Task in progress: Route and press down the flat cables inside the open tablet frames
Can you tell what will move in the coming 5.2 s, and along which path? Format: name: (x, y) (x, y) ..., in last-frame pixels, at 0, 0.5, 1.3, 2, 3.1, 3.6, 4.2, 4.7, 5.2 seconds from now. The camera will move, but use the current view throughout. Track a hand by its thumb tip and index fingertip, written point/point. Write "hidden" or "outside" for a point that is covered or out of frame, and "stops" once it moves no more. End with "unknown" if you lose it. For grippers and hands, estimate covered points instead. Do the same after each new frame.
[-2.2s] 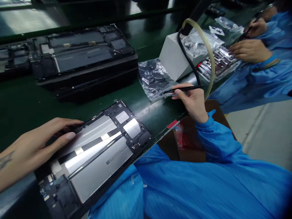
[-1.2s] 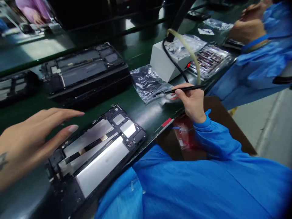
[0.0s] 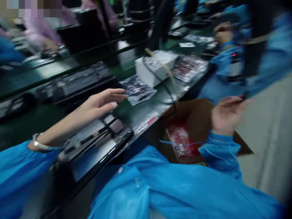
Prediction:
black tweezers: (243, 97) (67, 100) (81, 112) (79, 113) hidden hidden (32, 130) (48, 125) (57, 134)
open tablet frame: (94, 149) (89, 148) (82, 151) (79, 151) (73, 161) stops
black flat cable: hidden hidden hidden hidden hidden hidden (19, 143) (36, 131) (46, 135)
left hand: (120, 103)/(126, 92) (85, 130)/(92, 127) (81, 133)/(89, 132) (81, 133)/(88, 132) outside outside (37, 159)/(61, 149) (42, 145)/(48, 140) (35, 140)/(45, 143)
right hand: (245, 98)/(229, 98) (52, 103)/(64, 108) (77, 122)/(83, 123) (71, 123)/(82, 122) unknown

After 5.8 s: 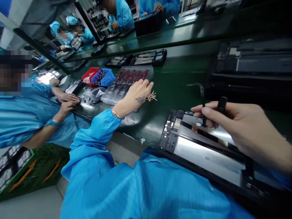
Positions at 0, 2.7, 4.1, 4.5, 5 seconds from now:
black tweezers: (221, 106) (251, 124) (252, 111) (249, 113) (272, 141)
black flat cable: (203, 100) (196, 125) (207, 103) (211, 100) (224, 130)
left hand: (151, 92)/(154, 90) (155, 137)/(159, 132) (227, 84)/(233, 87) (225, 96)/(238, 84) (196, 113)/(199, 108)
right hand: (198, 109)/(194, 113) (205, 117)/(210, 123) (215, 106)/(204, 111) (211, 108)/(209, 115) (250, 137)/(250, 143)

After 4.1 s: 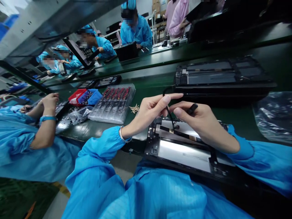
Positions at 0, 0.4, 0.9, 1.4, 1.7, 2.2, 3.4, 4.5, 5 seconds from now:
black tweezers: (192, 109) (192, 112) (220, 130) (219, 126) (218, 125) (219, 126) (221, 127) hidden (203, 154)
open tablet frame: (187, 146) (187, 146) (187, 146) (188, 145) (188, 145) (188, 146) (186, 147) (185, 148) (184, 140)
black flat cable: (168, 108) (170, 106) (193, 128) (192, 126) (193, 126) (194, 126) (195, 126) (201, 127) (197, 121)
left hand: (172, 95)/(181, 95) (174, 102)/(183, 94) (168, 117)/(172, 113) (175, 127)/(181, 123) (176, 128)/(182, 124) (175, 127)/(181, 127) (175, 126)/(185, 124) (189, 122)/(199, 123) (192, 116)/(190, 119)
right hand: (170, 109)/(169, 114) (170, 111)/(173, 117) (208, 130)/(210, 134) (208, 127)/(211, 132) (203, 126)/(211, 131) (206, 126)/(211, 131) (207, 127)/(213, 132) unknown

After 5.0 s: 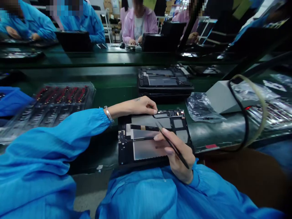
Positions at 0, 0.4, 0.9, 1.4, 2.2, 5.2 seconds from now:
black tweezers: (172, 145) (209, 134) (214, 122) (197, 121) hidden (175, 118)
open tablet frame: (153, 136) (164, 132) (185, 98) (171, 116) hidden hidden
black flat cable: (161, 117) (163, 104) hidden hidden hidden hidden
left hand: (157, 114)/(155, 116) (158, 104)/(160, 101) (158, 102)/(144, 112) (148, 101)/(140, 113) unknown
right hand: (166, 148)/(165, 129) (185, 140)/(180, 135) (191, 114)/(194, 108) (182, 114)/(177, 108) unknown

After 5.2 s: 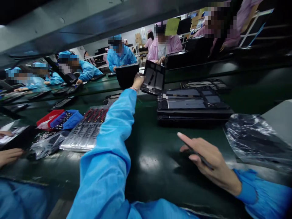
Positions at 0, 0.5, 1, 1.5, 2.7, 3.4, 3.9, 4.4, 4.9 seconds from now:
black tweezers: (201, 158) outside outside outside hidden hidden (220, 140) (182, 133) (181, 134)
open tablet frame: (154, 78) (154, 106) (154, 137) (154, 170) (188, 201) (188, 201) (174, 171) (173, 172) (171, 172)
right hand: (193, 155)/(182, 135) outside outside outside unknown

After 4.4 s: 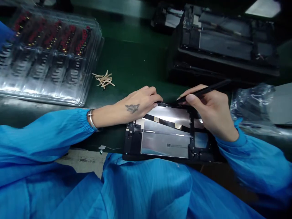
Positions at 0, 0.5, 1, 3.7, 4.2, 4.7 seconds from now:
black tweezers: (203, 91) (201, 91) (201, 92) (182, 102) (203, 89) (187, 98)
open tablet frame: (168, 130) (167, 130) (167, 130) (170, 138) stops
black flat cable: hidden hidden hidden hidden (178, 89) (170, 100)
left hand: (157, 105)/(161, 103) (157, 105)/(160, 103) (157, 105)/(160, 103) outside (171, 120)/(166, 113) (167, 91)/(160, 94)
right hand: (184, 94)/(181, 98) (182, 95)/(180, 98) (182, 96)/(179, 98) (164, 93)/(152, 101) (176, 86)/(165, 94) (168, 96)/(171, 111)

